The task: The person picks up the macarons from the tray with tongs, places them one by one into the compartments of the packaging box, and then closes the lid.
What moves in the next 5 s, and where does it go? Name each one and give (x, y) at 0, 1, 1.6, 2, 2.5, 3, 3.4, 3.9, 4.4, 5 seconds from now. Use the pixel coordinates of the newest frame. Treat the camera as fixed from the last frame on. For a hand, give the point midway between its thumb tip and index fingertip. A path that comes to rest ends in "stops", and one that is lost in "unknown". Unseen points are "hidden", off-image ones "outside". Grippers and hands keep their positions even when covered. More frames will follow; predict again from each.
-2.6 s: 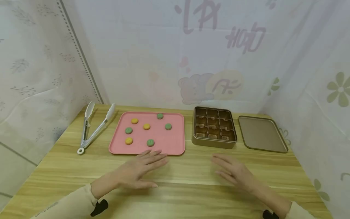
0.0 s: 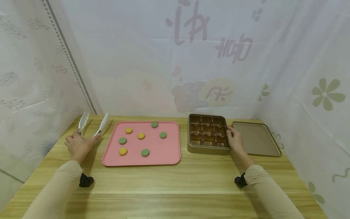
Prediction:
white-tipped metal tongs: (89, 134) (87, 163) (90, 167) (91, 166) (91, 164) (92, 163) (104, 154) (145, 142) (166, 139) (175, 138)
yellow macaron: (123, 151) (123, 151) (123, 151) (123, 151) (123, 151) (124, 149) (136, 141) (172, 135) (191, 134) (198, 136)
left hand: (83, 136) (84, 163) (88, 167) (89, 166) (89, 165) (91, 164) (103, 155) (143, 145) (165, 143) (173, 141)

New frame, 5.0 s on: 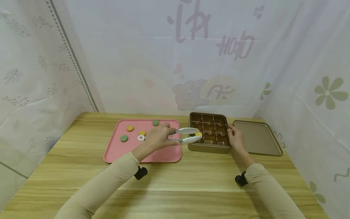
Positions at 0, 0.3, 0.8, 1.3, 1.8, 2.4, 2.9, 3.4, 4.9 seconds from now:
white-tipped metal tongs: (175, 136) (176, 136) (176, 136) (155, 136) (115, 139) (105, 137) (106, 135) (107, 133) (119, 131)
yellow macaron: (199, 134) (199, 135) (195, 141) stops
yellow macaron: (130, 128) (130, 128) (130, 128) (130, 128) (130, 128) (130, 128) (130, 128) (130, 128) (143, 123)
left hand: (173, 139) (174, 140) (174, 140) (154, 137) (114, 139) (103, 139) (104, 139) (104, 139) (118, 131)

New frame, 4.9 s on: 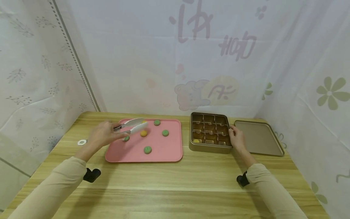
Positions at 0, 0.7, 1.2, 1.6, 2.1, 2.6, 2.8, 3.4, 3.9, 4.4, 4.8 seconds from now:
white-tipped metal tongs: (121, 131) (154, 130) (176, 134) (187, 136) (192, 137) (193, 137) (192, 137) (184, 139) (149, 140) (122, 142) (121, 142)
yellow macaron: (144, 122) (176, 125) (198, 130) (209, 134) (214, 136) (212, 139) (212, 139) (210, 142) stops
left hand: (119, 131) (151, 131) (174, 135) (184, 138) (189, 139) (190, 139) (189, 139) (181, 140) (146, 142) (121, 142) (119, 142)

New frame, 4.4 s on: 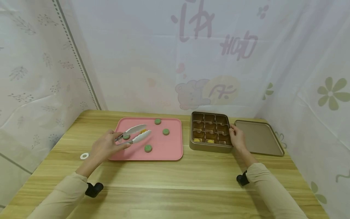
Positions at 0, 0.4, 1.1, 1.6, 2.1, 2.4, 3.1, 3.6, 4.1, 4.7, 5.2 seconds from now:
white-tipped metal tongs: (123, 140) (122, 140) (123, 140) (123, 140) (129, 137) (136, 135) (165, 131) (191, 135) (202, 138) stops
yellow macaron: (144, 131) (144, 131) (145, 131) (146, 131) (152, 128) (159, 126) (189, 125) (214, 130) (224, 135) (226, 138) (225, 139)
left hand: (122, 141) (120, 140) (121, 142) (122, 142) (127, 141) (135, 137) (164, 133) (189, 136) (200, 139) (203, 140) (203, 141)

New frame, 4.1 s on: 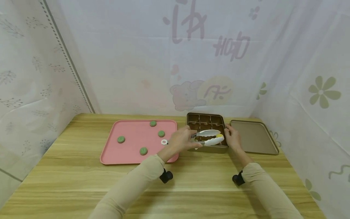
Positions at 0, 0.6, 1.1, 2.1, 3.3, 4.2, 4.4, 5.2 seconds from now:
white-tipped metal tongs: (197, 139) (200, 140) (200, 140) (136, 154) (94, 155) (95, 154) (96, 153) (121, 139)
yellow macaron: (219, 136) (222, 138) (220, 140) (218, 143) stops
green macaron: (121, 139) (121, 139) (121, 139) (121, 139) (121, 139) (122, 138) (123, 138) (144, 125)
left hand: (195, 140) (199, 141) (198, 142) (134, 154) (91, 154) (92, 153) (93, 153) (117, 140)

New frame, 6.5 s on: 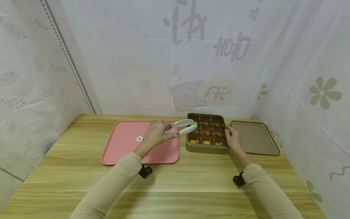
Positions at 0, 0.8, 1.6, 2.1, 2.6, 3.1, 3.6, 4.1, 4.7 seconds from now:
white-tipped metal tongs: (172, 131) (175, 131) (172, 134) (150, 145) (126, 156) (116, 160) stops
green macaron: (194, 124) (196, 126) (194, 130) stops
left hand: (171, 132) (173, 133) (170, 136) (148, 147) (124, 155) (114, 161) stops

